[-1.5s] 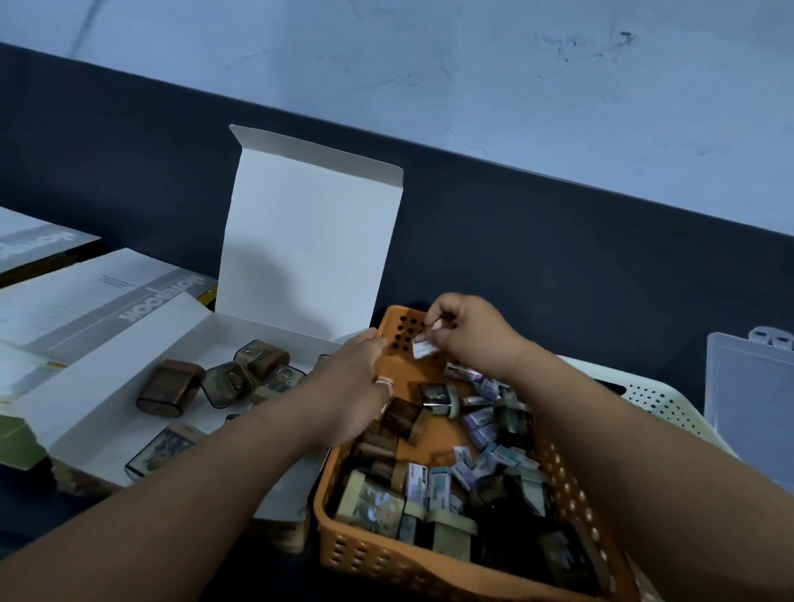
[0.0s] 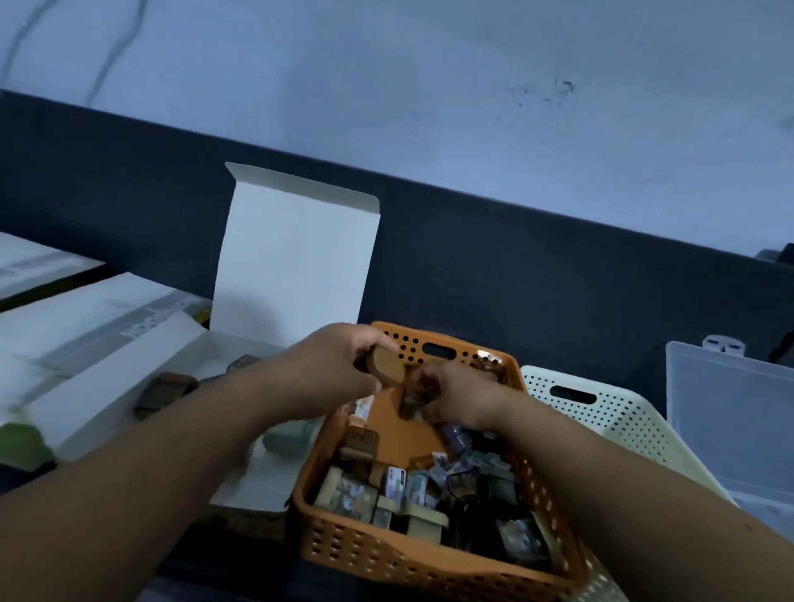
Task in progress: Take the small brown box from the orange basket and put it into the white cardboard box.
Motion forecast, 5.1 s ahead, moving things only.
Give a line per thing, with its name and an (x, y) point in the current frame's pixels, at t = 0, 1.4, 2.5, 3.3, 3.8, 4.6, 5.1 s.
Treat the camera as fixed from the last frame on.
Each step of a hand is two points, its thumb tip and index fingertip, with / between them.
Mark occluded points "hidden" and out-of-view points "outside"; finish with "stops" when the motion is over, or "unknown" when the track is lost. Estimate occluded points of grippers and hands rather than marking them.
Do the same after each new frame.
smoky sharpener with beige lid: hidden (382, 412) (489, 376) (380, 340) (287, 363) hidden hidden
dark brown sharpener: hidden hidden (463, 489) (302, 346) (239, 367) hidden hidden
brown sharpener with cartoon print: (521, 540) (521, 540) (521, 540) (521, 540) (521, 540) (521, 540) (515, 524)
left hand: (379, 385)/(405, 357) (337, 387)/(348, 349) (465, 462)/(490, 416) (301, 342)/(331, 325) (236, 387)/(254, 340) (452, 430)/(465, 352) (479, 470)/(488, 392)
right hand: (415, 418)/(407, 385) (356, 435)/(360, 423) (472, 396)/(475, 371) (364, 357)/(366, 324) (274, 384)/(262, 330) (495, 465)/(467, 416) (525, 543)/(484, 493)

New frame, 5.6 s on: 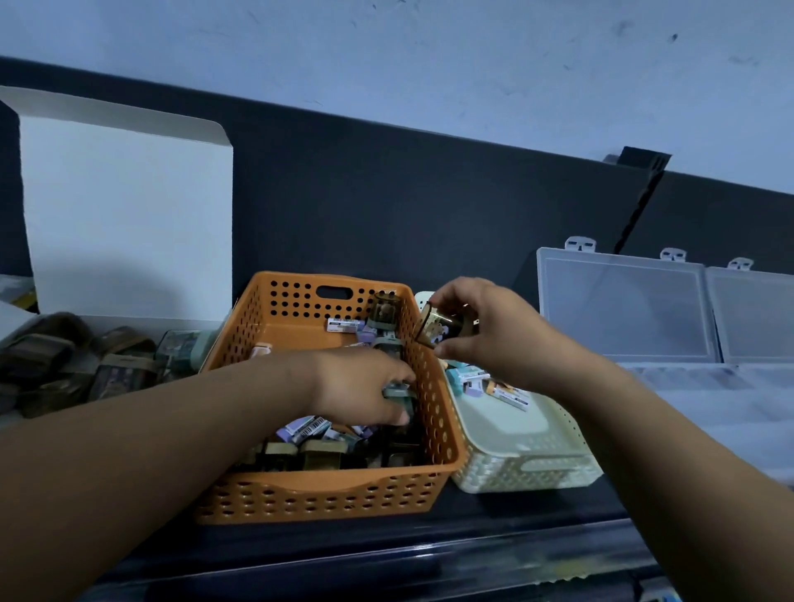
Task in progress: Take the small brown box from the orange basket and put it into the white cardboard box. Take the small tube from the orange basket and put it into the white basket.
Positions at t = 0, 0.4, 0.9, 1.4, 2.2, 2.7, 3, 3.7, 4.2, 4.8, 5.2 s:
brown sharpener with cartoon print: (435, 326) (432, 332) (349, 303) (130, 351) hidden hidden hidden hidden hidden hidden hidden
mint green sharpener: (398, 396) (399, 396) (274, 309) (47, 321) hidden hidden hidden hidden hidden hidden hidden
amber brown sharpener: (260, 401) (260, 401) (260, 401) (260, 401) (260, 401) (312, 342) (410, 296) (434, 295) (220, 274) hidden hidden
clear sharpener with green lid: (383, 310) (383, 310) (383, 310) (383, 310) (383, 310) (383, 310) (383, 310) (381, 315) (156, 276) (106, 305) (74, 323)
left hand: (414, 413)/(424, 370) (412, 431)/(425, 396) (302, 344)/(306, 315) (76, 349)/(75, 323) (251, 350)/(250, 305) (261, 348)/(269, 308) (353, 321)/(353, 276) (373, 315)/(378, 299) (141, 276)/(151, 250) (146, 298)/(151, 267) (261, 331)/(257, 300)
right hand: (430, 352)/(428, 307) (425, 354)/(423, 313) (347, 328)/(336, 287) (144, 369)/(125, 327) (264, 386)/(256, 343) (309, 365)/(289, 330) (402, 321)/(393, 283) (427, 311)/(423, 268) (210, 299)/(198, 249) (180, 321)/(177, 274) (310, 391)/(283, 364)

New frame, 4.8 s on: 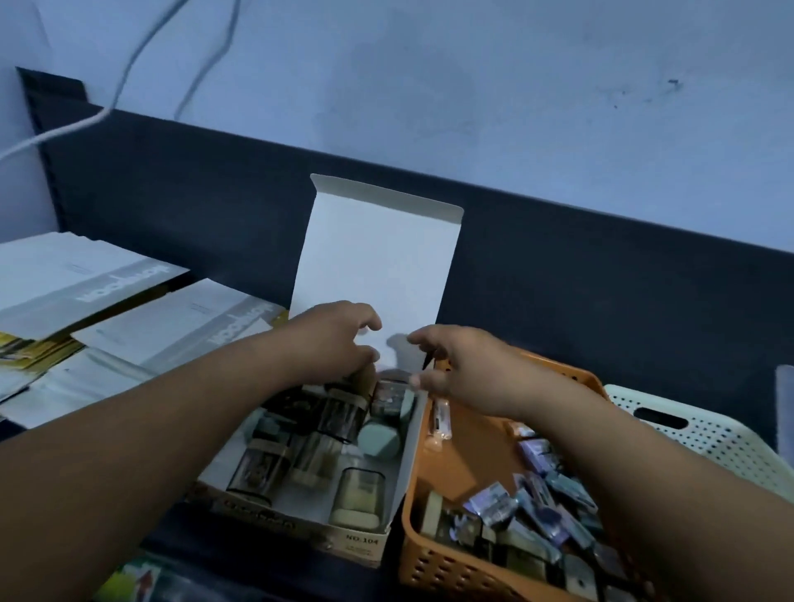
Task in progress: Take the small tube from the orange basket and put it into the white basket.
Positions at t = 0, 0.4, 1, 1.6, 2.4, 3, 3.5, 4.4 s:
clear sharpener with green lid: (340, 344) (313, 352) stops
pair of purple erasers: (491, 503) (491, 503) (482, 486) (645, 426) hidden hidden hidden hidden
white and orange eraser: (440, 420) (440, 420) (440, 420) (440, 420) (440, 420) (479, 407) (658, 415) hidden
left hand: (380, 348)/(383, 320) (465, 399)/(456, 364) (459, 400)/(455, 366) (460, 395)/(464, 368) (457, 394)/(465, 371) (458, 397)/(455, 364) (460, 401)/(463, 369) (458, 397)/(458, 364)
right hand: (408, 377)/(404, 331) (507, 474)/(478, 436) (488, 497)/(477, 477) (636, 446)/(653, 440) (459, 441)/(456, 393) (466, 442)/(466, 404) (630, 443)/(647, 408) (528, 526)/(518, 478)

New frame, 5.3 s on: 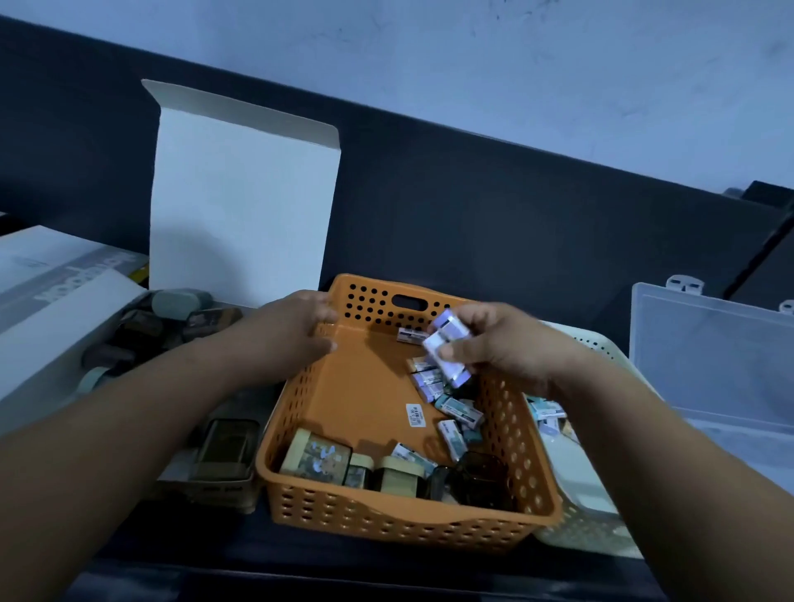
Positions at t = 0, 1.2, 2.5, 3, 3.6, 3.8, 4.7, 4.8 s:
bunch of pastel erasers: (429, 385) (424, 381) (513, 319) (570, 362) hidden hidden hidden hidden
orange and purple eraser pair: (421, 364) (421, 364) (421, 364) (421, 364) (421, 364) (421, 364) (390, 356) (389, 355)
right hand: (442, 358)/(434, 346) (434, 401)/(408, 361) (518, 297)/(509, 293) (554, 377)/(552, 346) (412, 353)/(402, 323) (423, 342)/(394, 330) (397, 367)/(385, 353) (397, 365)/(385, 351)

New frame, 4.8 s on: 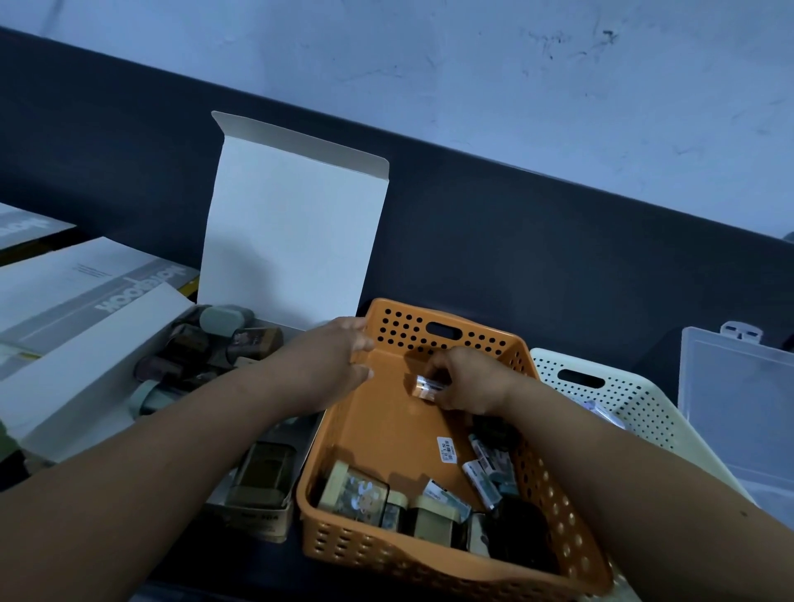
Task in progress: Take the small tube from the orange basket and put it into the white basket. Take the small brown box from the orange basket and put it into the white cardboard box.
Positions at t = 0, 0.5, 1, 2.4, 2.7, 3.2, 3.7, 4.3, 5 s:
orange and purple eraser pair: (428, 389) (537, 342) hidden hidden hidden hidden hidden hidden hidden
dark green sharpener: (494, 432) (494, 432) (494, 432) (540, 404) (478, 361) (282, 350) (276, 421) hidden hidden
brown sharpener with tan base: (517, 518) (517, 518) (517, 518) (503, 486) (413, 375) (212, 343) (240, 386) hidden hidden
beige sharpener with cartoon print: (352, 495) (352, 495) (352, 495) (352, 495) (352, 495) (352, 495) (352, 495) (344, 485) (493, 387)
left hand: (376, 367)/(381, 333) (381, 365)/(390, 340) (381, 366)/(386, 337) (511, 479)/(534, 463) (416, 366)/(453, 355) (231, 319)/(229, 314) (289, 340)/(290, 317) (354, 402)/(367, 371) (452, 517)/(470, 472)
right hand: (430, 396)/(418, 380) (540, 363)/(536, 346) (487, 394)/(479, 356) (529, 410)/(524, 372) (460, 365)/(458, 330) (254, 368)/(258, 314) (308, 360)/(316, 325) (345, 501)/(321, 474) (488, 401)/(487, 374)

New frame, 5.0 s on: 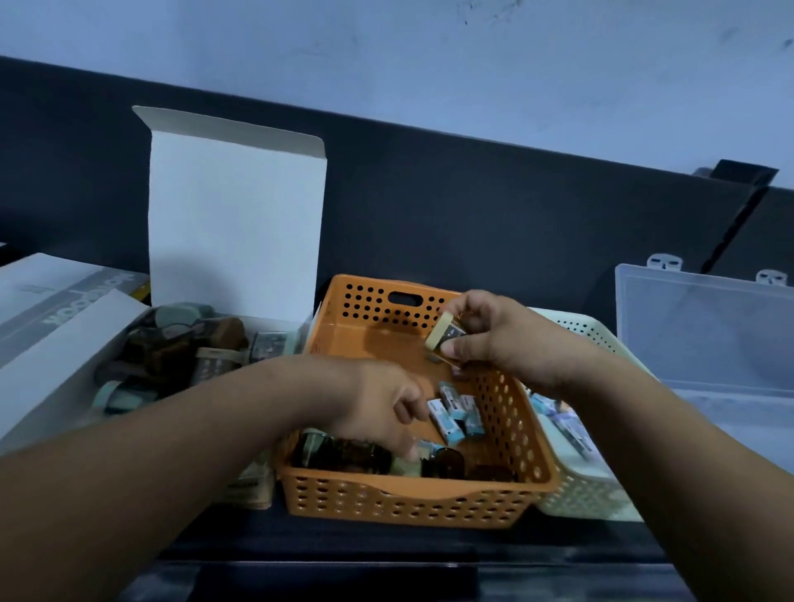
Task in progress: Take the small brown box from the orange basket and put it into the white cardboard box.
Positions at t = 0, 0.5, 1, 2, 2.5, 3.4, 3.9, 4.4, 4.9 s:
beige sharpener with cartoon print: (447, 338) (453, 349) (429, 325) (242, 366) hidden hidden hidden hidden hidden
clear sharpener with cream lid: (406, 464) (404, 428) (376, 352) (192, 335) hidden hidden hidden hidden hidden
olive brown sharpener: hidden (351, 427) (351, 427) (351, 427) (354, 412) (470, 327) (306, 284) (172, 364) hidden
dark smoky sharpener: (447, 463) (447, 463) (447, 463) (447, 463) (447, 463) (446, 456) (203, 293) (120, 357) hidden
left hand: (420, 455)/(436, 417) (415, 438)/(415, 431) (392, 352)/(395, 336) (213, 319)/(216, 305) (318, 324)/(326, 309) (424, 475)/(429, 480) (234, 263)/(241, 273) (155, 323)/(166, 313) (154, 322)/(139, 318)
right hand: (443, 351)/(440, 327) (447, 362)/(444, 336) (423, 337)/(417, 314) (240, 330)/(224, 306) (347, 432)/(324, 395) (470, 343)/(464, 325) (307, 300)/(297, 274) (179, 379)/(177, 325) (160, 423)/(180, 331)

